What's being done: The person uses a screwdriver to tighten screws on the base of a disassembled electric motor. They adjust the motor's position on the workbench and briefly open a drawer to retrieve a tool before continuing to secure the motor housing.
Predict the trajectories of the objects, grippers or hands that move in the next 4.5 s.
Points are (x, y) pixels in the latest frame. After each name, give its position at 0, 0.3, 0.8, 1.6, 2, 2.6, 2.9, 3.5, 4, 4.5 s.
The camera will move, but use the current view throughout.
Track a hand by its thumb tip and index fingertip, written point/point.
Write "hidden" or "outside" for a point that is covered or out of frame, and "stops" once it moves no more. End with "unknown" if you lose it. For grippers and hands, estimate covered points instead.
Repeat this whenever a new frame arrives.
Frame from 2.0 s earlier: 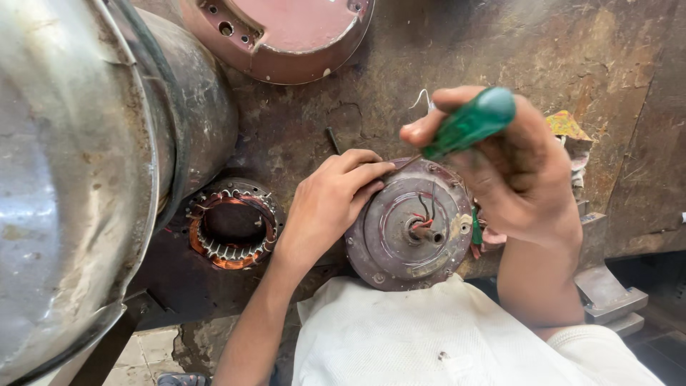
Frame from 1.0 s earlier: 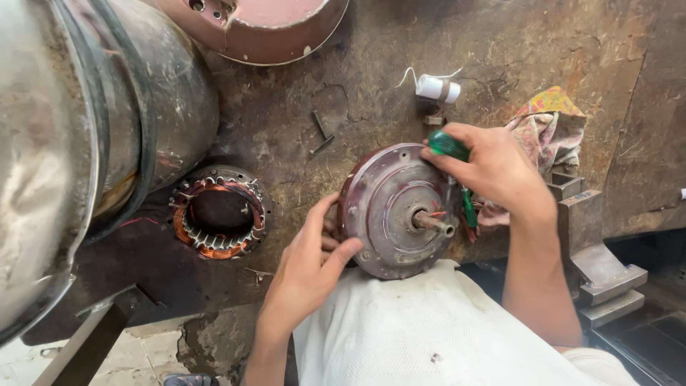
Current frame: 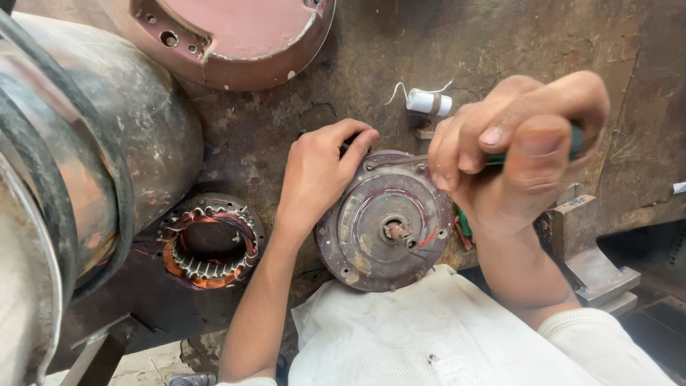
round maroon motor housing with shaft: (384, 221) (384, 214) (379, 216) (373, 215) (368, 222) (370, 225) (375, 231) (369, 222) stops
large green-handled screwdriver: (495, 159) (495, 144) (431, 141) (467, 190) (439, 143) (443, 140) hidden hidden hidden (452, 123)
left hand: (374, 136)/(371, 131) (363, 171)/(366, 152) (364, 170)/(365, 154) (359, 174)/(363, 154) (375, 176)/(387, 143) (382, 169)/(376, 146) (366, 183)/(374, 154) (351, 146)/(332, 106) (379, 169)/(380, 143) (373, 171)/(377, 151)
right hand: (567, 148)/(512, 129) (545, 160)/(498, 120) (489, 157)/(475, 96) (563, 196)/(491, 197) (531, 113)/(443, 161) (484, 158)/(431, 149) (414, 169)/(393, 219) (379, 111)/(353, 111) (435, 93)/(411, 121) (420, 126)/(419, 166)

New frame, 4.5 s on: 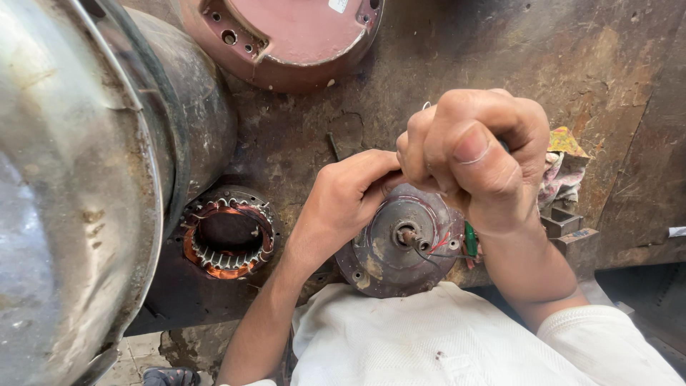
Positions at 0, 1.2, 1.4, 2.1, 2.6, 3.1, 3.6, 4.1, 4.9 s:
round maroon motor housing with shaft: (400, 232) (405, 239) (404, 241) (392, 236) (402, 236) (408, 237) (413, 249) stops
large green-handled screwdriver: (502, 147) hidden hidden (432, 206) (434, 191) (436, 179) (430, 209) (424, 176) (422, 182)
left hand: (399, 181)/(406, 162) (418, 198)/(421, 154) (402, 209)/(404, 131) (363, 184)/(360, 156) (384, 189)/(382, 145) (407, 192)/(412, 157) (423, 198)/(407, 156) (412, 191)/(407, 154) (442, 188)/(407, 146)
right hand: (478, 147)/(458, 182) (531, 165)/(484, 215) (451, 222)/(415, 209) (468, 217)/(414, 204) (526, 178)/(473, 214) (481, 231)/(440, 176) (398, 241)/(391, 162) (403, 219)/(412, 164) (439, 208)/(432, 155)

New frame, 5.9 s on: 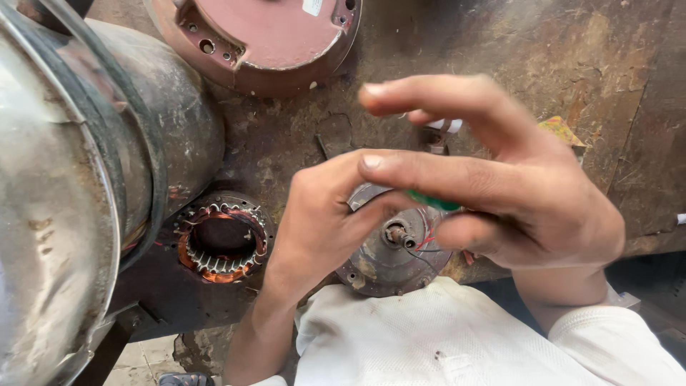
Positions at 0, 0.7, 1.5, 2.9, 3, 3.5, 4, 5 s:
large green-handled screwdriver: (427, 197) (417, 174) (396, 175) (526, 97) (513, 94) (486, 129) (472, 129) (472, 129)
long dark screw: hidden hidden hidden (376, 172) (374, 171) (310, 153) (327, 159) (327, 159)
left hand: (414, 199)/(406, 160) (420, 189)/(411, 133) (391, 188)/(390, 151) (365, 185)/(374, 163) (373, 183)/(375, 164) (319, 160)/(305, 139) (339, 194)/(332, 176) (352, 218)/(342, 181)
right hand: (428, 221)/(398, 162) (426, 202)/(414, 139) (426, 171)/(419, 134) (501, 118)/(513, 83) (488, 104)/(509, 82) (468, 135)/(494, 122) (418, 173)/(419, 157) (434, 193)/(426, 165)

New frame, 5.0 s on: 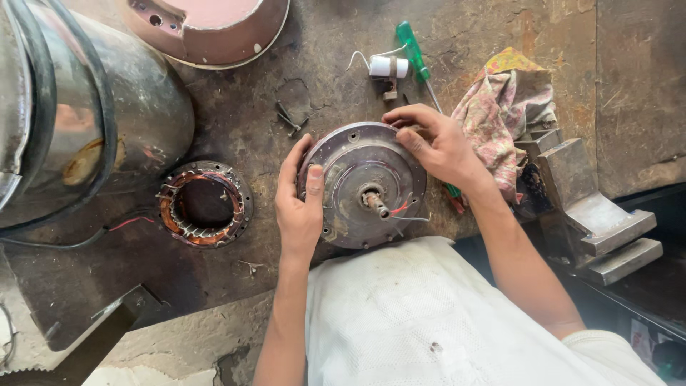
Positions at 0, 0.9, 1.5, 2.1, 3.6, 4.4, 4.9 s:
round maroon motor housing with shaft: (362, 186) (488, 222) (398, 213) (384, 211) (387, 214) (390, 214) (382, 201)
left hand: (318, 169)/(307, 140) (417, 233)/(440, 158) (364, 176)/(355, 177) (348, 179)/(341, 165) (416, 179)/(423, 153) (419, 179)/(426, 154) (407, 173)/(425, 142)
right hand: (397, 136)/(388, 116) (588, 182)/(518, 168) (464, 181)/(444, 170) (434, 170)/(434, 177) (391, 240)/(400, 219) (393, 269)/(404, 216) (344, 206)/(374, 217)

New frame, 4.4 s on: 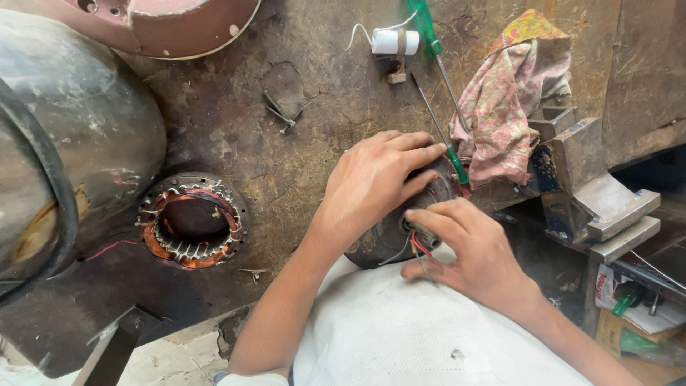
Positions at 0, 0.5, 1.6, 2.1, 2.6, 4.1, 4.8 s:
round maroon motor housing with shaft: (399, 212) (390, 201) (394, 208) stops
left hand: (431, 175)/(437, 145) (418, 169)/(437, 133) (439, 172)/(438, 137) stops
right hand: (407, 274)/(417, 218) (354, 216)/(387, 223) (417, 214)/(422, 244) (484, 170)/(468, 238) (449, 179)/(447, 237) (435, 169)/(439, 221) (452, 172)/(454, 230)

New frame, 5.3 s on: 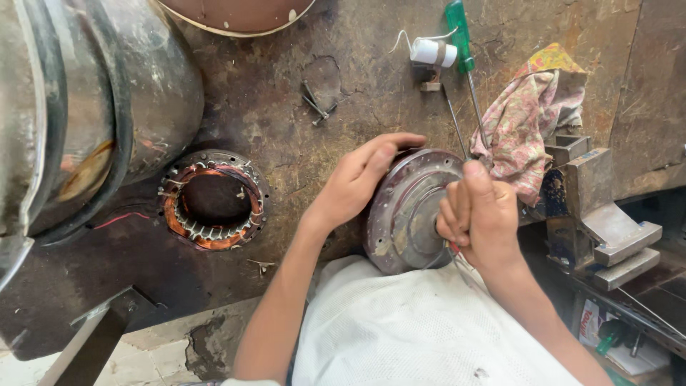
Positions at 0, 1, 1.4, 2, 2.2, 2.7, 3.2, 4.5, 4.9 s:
round maroon motor housing with shaft: (418, 211) (429, 204) (399, 195) (381, 209) (373, 211) (398, 206) (385, 199) stops
small thin green-handled screwdriver: (456, 125) (456, 125) (456, 125) (457, 171) (505, 197) (505, 258) (477, 264) (482, 256) (475, 255)
left hand: (397, 151)/(418, 140) (393, 219)/(379, 172) (353, 192)/(342, 156) (373, 143)/(372, 134) (360, 141)/(354, 131) (429, 285)/(408, 253) (414, 234)/(421, 207) stops
right hand: (480, 167)/(478, 223) (469, 188)/(480, 153) (444, 241)/(455, 225) (464, 204)/(476, 186) (496, 234)/(498, 198) (500, 280)/(482, 248) (484, 280)/(453, 261) (481, 273)/(471, 251) (478, 278)/(455, 239)

